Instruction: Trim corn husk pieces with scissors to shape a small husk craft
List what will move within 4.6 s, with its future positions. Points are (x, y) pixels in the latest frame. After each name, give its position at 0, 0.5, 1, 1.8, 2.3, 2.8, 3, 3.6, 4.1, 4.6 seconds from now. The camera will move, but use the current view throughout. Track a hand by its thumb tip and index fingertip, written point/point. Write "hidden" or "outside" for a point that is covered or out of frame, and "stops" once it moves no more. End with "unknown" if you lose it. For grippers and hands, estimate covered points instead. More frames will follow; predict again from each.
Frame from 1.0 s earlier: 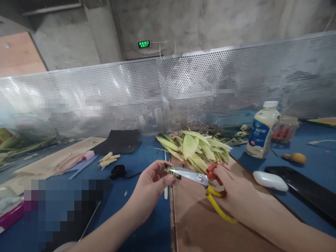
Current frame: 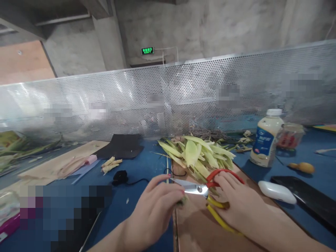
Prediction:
scissors with red and yellow handles: (204, 190) (204, 190) (205, 190) (215, 184) (217, 185) (217, 186) (217, 187) (214, 189) stops
small woven corn husk craft: (181, 201) (187, 207) (182, 205) (173, 175) (176, 179) (182, 186) (181, 187) (182, 189) stops
left hand: (171, 200)/(188, 195) (176, 209)/(196, 206) (175, 208)/(190, 197) (175, 178)/(173, 174) (178, 180)/(173, 177) (180, 185)/(179, 183) (178, 185)/(178, 183) (179, 186)/(179, 185) (181, 191)/(178, 186) (182, 193)/(179, 186)
right hand: (214, 196)/(214, 187) (215, 196)/(213, 188) (215, 195)/(214, 186) (215, 194)/(216, 193) (212, 196)/(214, 197) unknown

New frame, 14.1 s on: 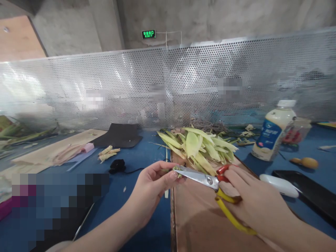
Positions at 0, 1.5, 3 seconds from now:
scissors with red and yellow handles: (214, 183) (218, 179) (218, 177)
left hand: (177, 172)/(177, 168) (182, 177)/(181, 166) (184, 176)/(181, 168)
right hand: (222, 188)/(224, 188) (221, 179)/(228, 175) (224, 178)/(229, 176)

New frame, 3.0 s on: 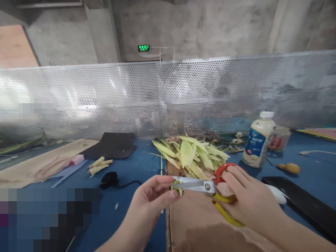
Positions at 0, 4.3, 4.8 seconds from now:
scissors with red and yellow handles: (212, 187) (201, 189) (200, 190)
small woven corn husk craft: (177, 187) (179, 216) (179, 216)
right hand: (217, 188)/(222, 186) (212, 196)/(211, 185) (212, 196)/(210, 185)

